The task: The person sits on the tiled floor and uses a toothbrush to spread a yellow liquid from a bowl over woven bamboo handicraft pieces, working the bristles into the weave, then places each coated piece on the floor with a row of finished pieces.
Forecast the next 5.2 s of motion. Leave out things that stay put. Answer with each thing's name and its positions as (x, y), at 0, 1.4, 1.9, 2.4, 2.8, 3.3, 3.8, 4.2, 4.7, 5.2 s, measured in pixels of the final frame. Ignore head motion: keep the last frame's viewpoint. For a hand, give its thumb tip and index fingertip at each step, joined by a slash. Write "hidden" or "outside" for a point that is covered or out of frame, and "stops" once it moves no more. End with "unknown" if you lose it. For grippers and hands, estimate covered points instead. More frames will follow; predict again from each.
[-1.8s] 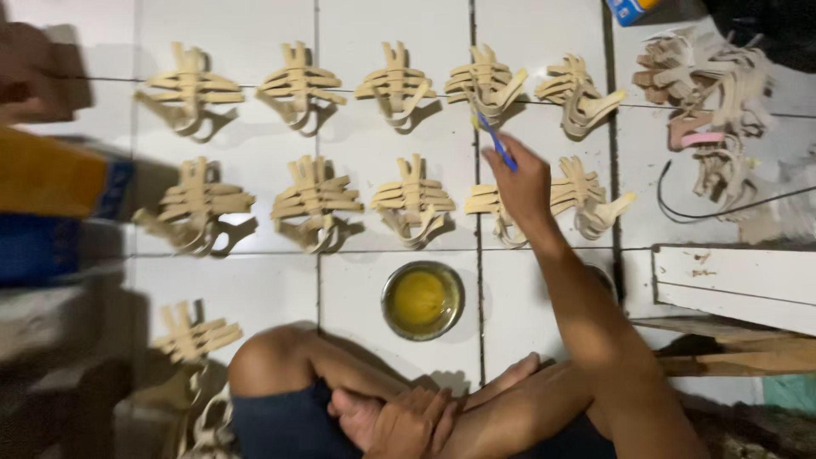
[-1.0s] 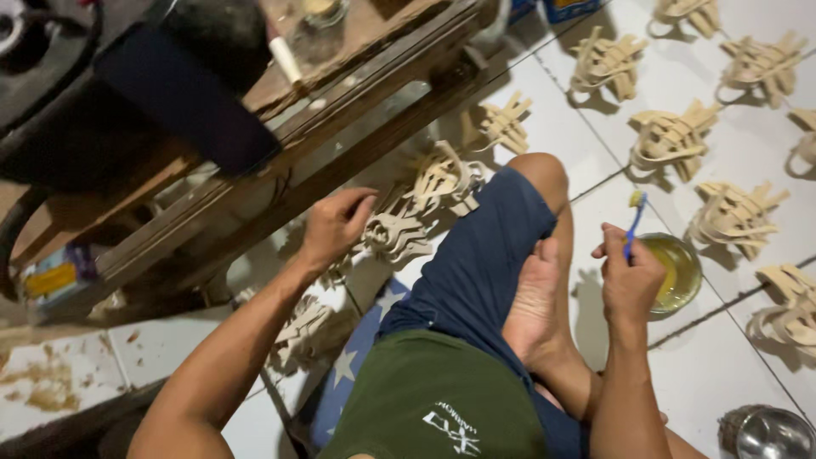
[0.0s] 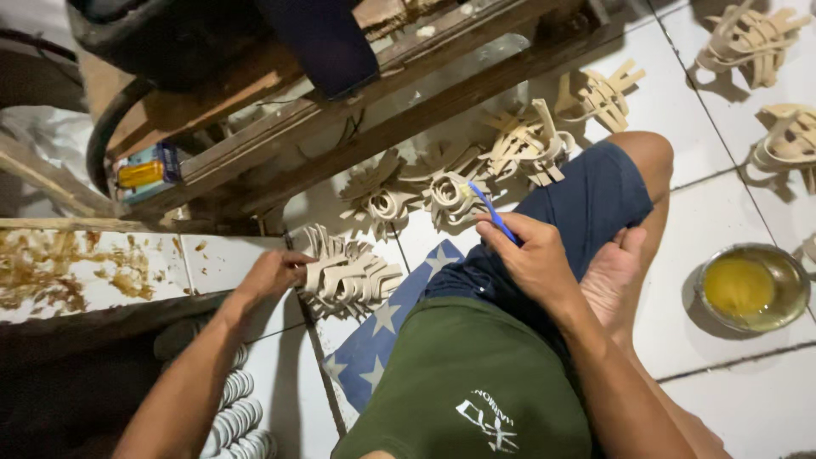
blue and yellow toothbrush: (495, 215) (790, 361) outside outside outside outside outside outside outside (775, 366)
cream woven strap piece: (321, 270) (698, 327) (714, 315) (702, 318) (728, 326) (709, 329) (728, 291) (696, 308) (646, 327) (645, 333)
left hand: (317, 263)/(326, 252) (708, 318)/(734, 318) (741, 296)/(763, 288) (705, 303)/(728, 293) (690, 309)/(713, 313) (660, 315)/(694, 321) (712, 280)/(717, 260) (703, 284)/(713, 264) (708, 302)/(714, 313) (724, 328)/(707, 323)
right hand: (481, 225)/(477, 215) (693, 340)/(717, 331) (767, 354)/(783, 346) (767, 350)/(773, 338) outside/(799, 360) outside/(783, 378) outside (755, 361)/(757, 360) (775, 346)/(749, 327) (688, 328)/(720, 326)

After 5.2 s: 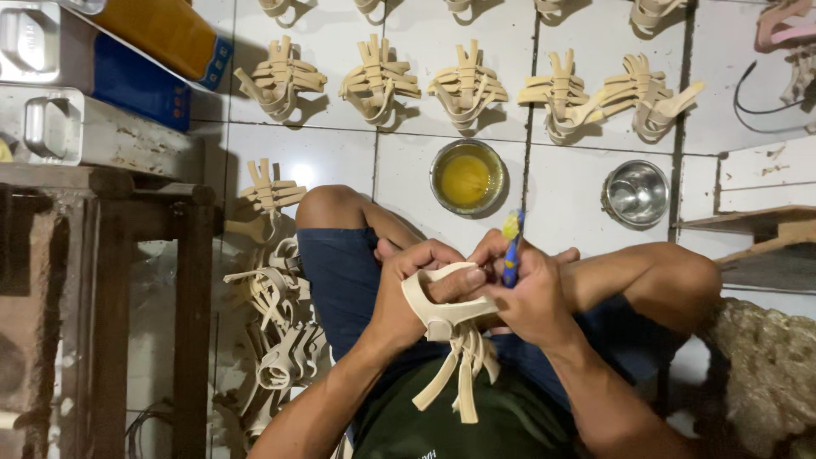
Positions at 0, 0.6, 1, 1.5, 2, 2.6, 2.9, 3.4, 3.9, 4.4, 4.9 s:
blue and yellow toothbrush: (513, 246) (504, 238) (474, 183) (607, 187) (519, 225) (522, 250) (521, 240) (530, 231) (524, 252) (508, 248) (515, 270)
cream woven strap piece: (456, 321) (440, 315) (389, 262) (391, 266) (444, 294) (442, 298) (443, 302) (466, 303) (471, 310) (462, 324) (450, 335)
left hand: (471, 270)/(468, 268) (437, 249)/(447, 245) (365, 245)/(373, 234) (378, 227)/(385, 217) (449, 239)/(462, 223) (450, 242)/(464, 228) (454, 245)/(469, 234) (456, 313)/(464, 293) (475, 318)/(494, 291) (460, 346)/(491, 310) (452, 353)/(479, 312)
right hand: (466, 285)/(473, 261) (515, 257)/(507, 228) (479, 186)/(474, 178) (616, 203)/(617, 198) (536, 242)/(529, 217) (535, 257)/(525, 233) (538, 254)/(531, 235) (526, 264)/(517, 239) (504, 276)/(507, 265) (491, 282)/(500, 280) (538, 281)/(521, 253)

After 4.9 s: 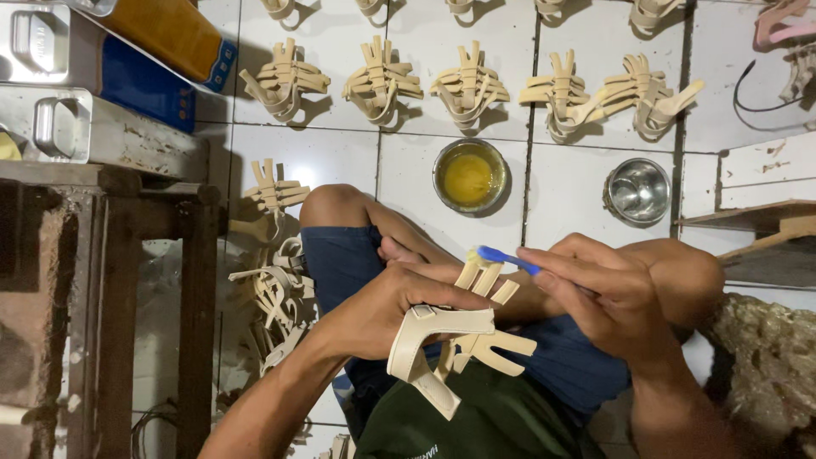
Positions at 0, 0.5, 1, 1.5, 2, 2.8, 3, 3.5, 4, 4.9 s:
blue and yellow toothbrush: (520, 264) (541, 231) (540, 257) (532, 252) (561, 243) (470, 186) (474, 180) (536, 224) (538, 243) (536, 238)
cream woven strap piece: (456, 329) (449, 328) (447, 314) (448, 297) (458, 279) (442, 273) (431, 292) (440, 301) (430, 300) (422, 271)
left hand: (459, 347)/(486, 306) (456, 349)/(484, 306) (449, 327)/(477, 284) (448, 299)/(467, 259) (462, 285)/(471, 252) (453, 275)/(461, 243) (441, 262)/(439, 231) (464, 275)/(466, 234) (443, 273)/(458, 245) (432, 255)/(440, 221)
right hand: (543, 275)/(527, 247) (553, 247)/(543, 226) (555, 267)/(536, 247) (560, 265)/(543, 245) (534, 263)/(530, 244) (456, 223)/(462, 207) (487, 211)/(475, 191) (550, 241)/(539, 214) (555, 255)/(542, 232) (556, 261)/(549, 238)

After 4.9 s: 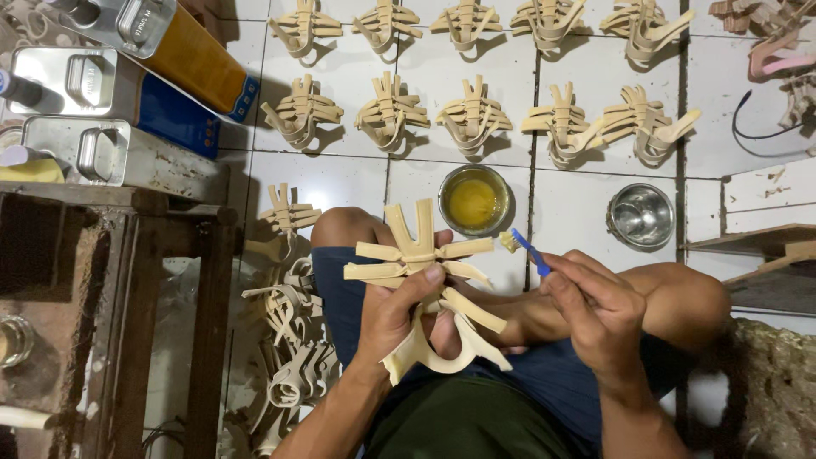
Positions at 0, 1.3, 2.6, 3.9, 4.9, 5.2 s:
blue and yellow toothbrush: (534, 256) (577, 238) (500, 214) (536, 250) (491, 294) (512, 275)
cream woven strap piece: (425, 287) (408, 274) (382, 263) (403, 241) (479, 222) (493, 206)
left hand: (433, 271)/(442, 240) (408, 266)/(417, 224) (409, 276)/(415, 241) (467, 252)/(433, 187) (487, 214)/(502, 230) (482, 209)/(509, 208)
right hand: (554, 279)/(547, 257) (585, 263)/(578, 238) (505, 223)/(503, 208) (552, 266)/(547, 246) (495, 294)/(499, 263) (509, 274)/(512, 253)

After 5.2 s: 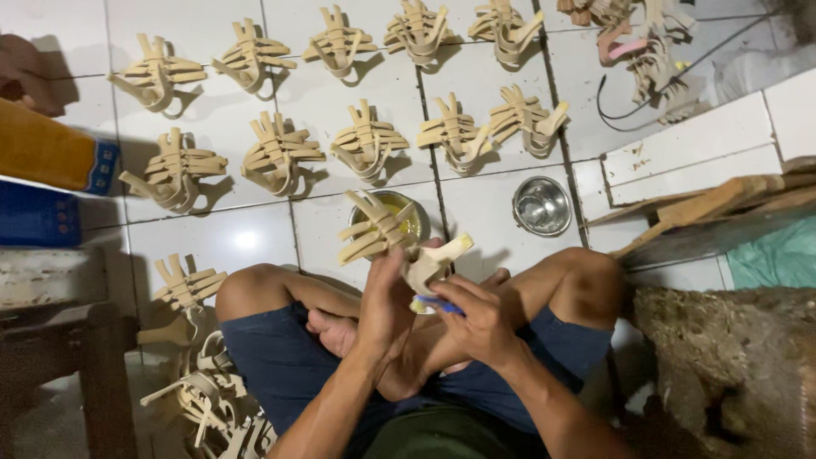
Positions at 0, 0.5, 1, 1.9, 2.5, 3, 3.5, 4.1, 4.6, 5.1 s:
blue and yellow toothbrush: (440, 305) (458, 200) (319, 16) (401, 214) (399, 224) (395, 237) (397, 239) (419, 256) (360, 338) (377, 338)
cream woven strap piece: (402, 246) (422, 149) outside (329, 69) stops
cream woven strap piece: hidden hidden hidden hidden hidden outside outside (382, 328) (321, 360) (345, 377)
left hand: (392, 251)/(420, 240) (406, 320)/(400, 301) (415, 307)/(405, 299) (410, 316)/(400, 318) outside outside outside (349, 339)/(355, 333) (296, 358)/(322, 373) (299, 376)/(323, 377)
right hand: (436, 304)/(434, 283) (438, 201)/(445, 193) (305, 16)/(300, 5) (378, 213)/(381, 218) (372, 231)/(375, 237) (366, 240)/(366, 248) (370, 254)/(368, 256) (396, 286)/(394, 279) (327, 356)/(325, 341) (356, 364)/(357, 344)

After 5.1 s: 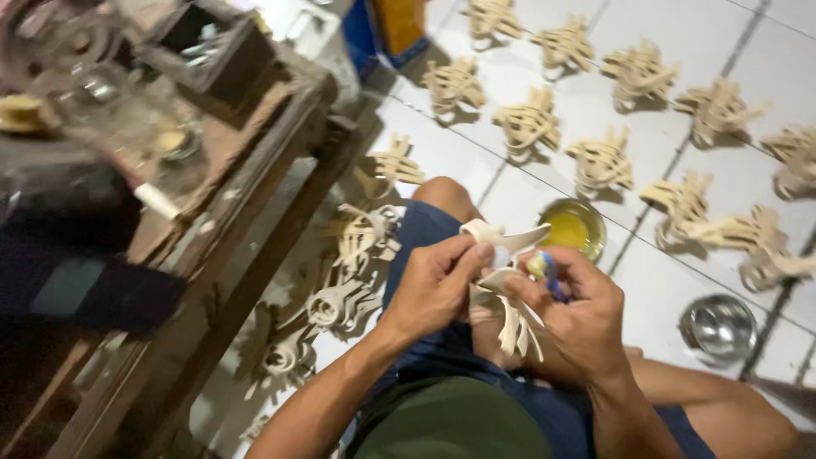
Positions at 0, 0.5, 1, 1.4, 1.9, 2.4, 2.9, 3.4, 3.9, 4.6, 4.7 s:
blue and yellow toothbrush: (549, 275) (565, 257) (623, 272) (647, 291) (653, 293) (648, 296) (602, 306) (606, 296) (577, 231) (650, 293) (629, 286)
cream woven strap piece: (505, 280) (524, 286) (538, 290) (563, 323) (560, 297) (545, 333) (535, 336) (547, 318) (489, 263) (546, 290) (549, 298)
left hand: (484, 250)/(491, 268) (509, 264)/(510, 274) (547, 291)/(549, 278) (538, 316)/(559, 308) (558, 271)/(565, 252) (556, 290)/(568, 283) (565, 294)/(552, 300) (563, 263)/(566, 268) (483, 229)/(488, 222) (562, 246)/(565, 240) (571, 255)/(574, 247)
right hand: (517, 280)/(528, 268) (528, 279)/(551, 246) (588, 282)/(579, 272) (599, 302)/(589, 292) (594, 293)/(596, 286) (602, 281)/(598, 274) (549, 322)/(565, 299) (611, 320)/(613, 289) (580, 236)/(577, 230) (671, 313)/(668, 291) (637, 299)/(641, 275)

